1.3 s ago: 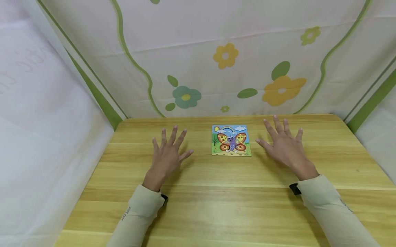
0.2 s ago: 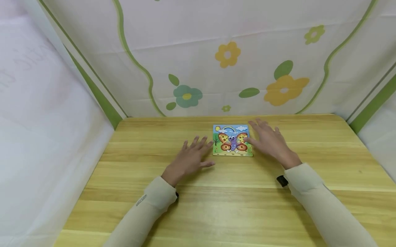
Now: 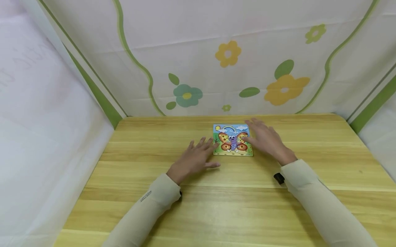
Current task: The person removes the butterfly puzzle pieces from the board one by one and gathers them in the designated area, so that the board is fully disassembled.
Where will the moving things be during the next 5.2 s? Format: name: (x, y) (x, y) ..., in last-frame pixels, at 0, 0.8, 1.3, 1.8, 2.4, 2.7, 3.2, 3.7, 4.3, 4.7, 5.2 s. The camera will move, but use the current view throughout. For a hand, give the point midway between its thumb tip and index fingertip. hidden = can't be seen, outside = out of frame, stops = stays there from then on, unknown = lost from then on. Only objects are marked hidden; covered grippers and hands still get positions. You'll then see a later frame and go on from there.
right hand: (245, 130) (230, 128) (221, 128) (220, 129) stops

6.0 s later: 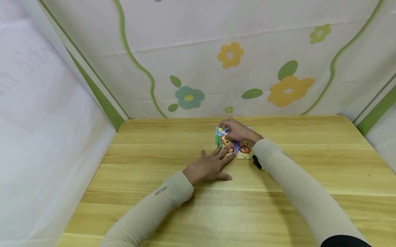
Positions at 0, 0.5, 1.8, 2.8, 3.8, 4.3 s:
puzzle piece with yellow sun: (223, 131) (224, 131) (249, 125) (272, 127) stops
right hand: (222, 132) (223, 132) (249, 126) (274, 127) stops

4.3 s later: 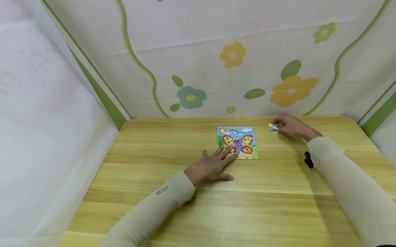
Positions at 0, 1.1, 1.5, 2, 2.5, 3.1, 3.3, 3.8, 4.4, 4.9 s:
right hand: (277, 128) (244, 128) (236, 132) (233, 133) stops

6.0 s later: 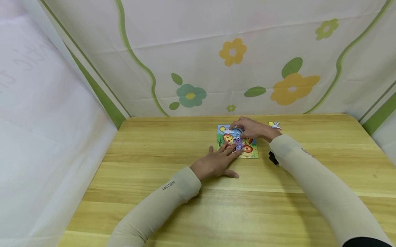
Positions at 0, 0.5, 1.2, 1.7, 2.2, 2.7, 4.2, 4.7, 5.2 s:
puzzle piece with rainbow: (237, 130) (238, 129) (254, 125) (271, 124) (288, 125) (295, 126) stops
right hand: (236, 134) (237, 132) (253, 127) (271, 125) (290, 125) (296, 127) (298, 125) (298, 125) (291, 124)

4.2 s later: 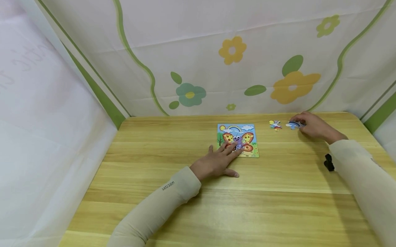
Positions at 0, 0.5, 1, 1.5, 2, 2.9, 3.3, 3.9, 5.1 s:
right hand: (299, 124) (299, 124) (292, 123) (264, 125) (248, 130) (246, 134) stops

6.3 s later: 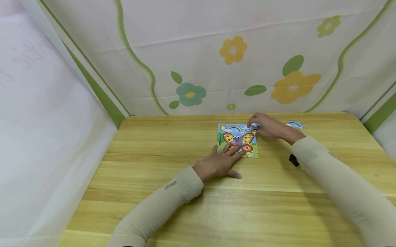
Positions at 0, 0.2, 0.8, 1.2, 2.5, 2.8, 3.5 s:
puzzle piece with cloud and wing tip: (255, 127) (261, 126) (280, 124) (296, 124) (313, 125) stops
right hand: (253, 130) (259, 129) (279, 123) (296, 123) (314, 125) stops

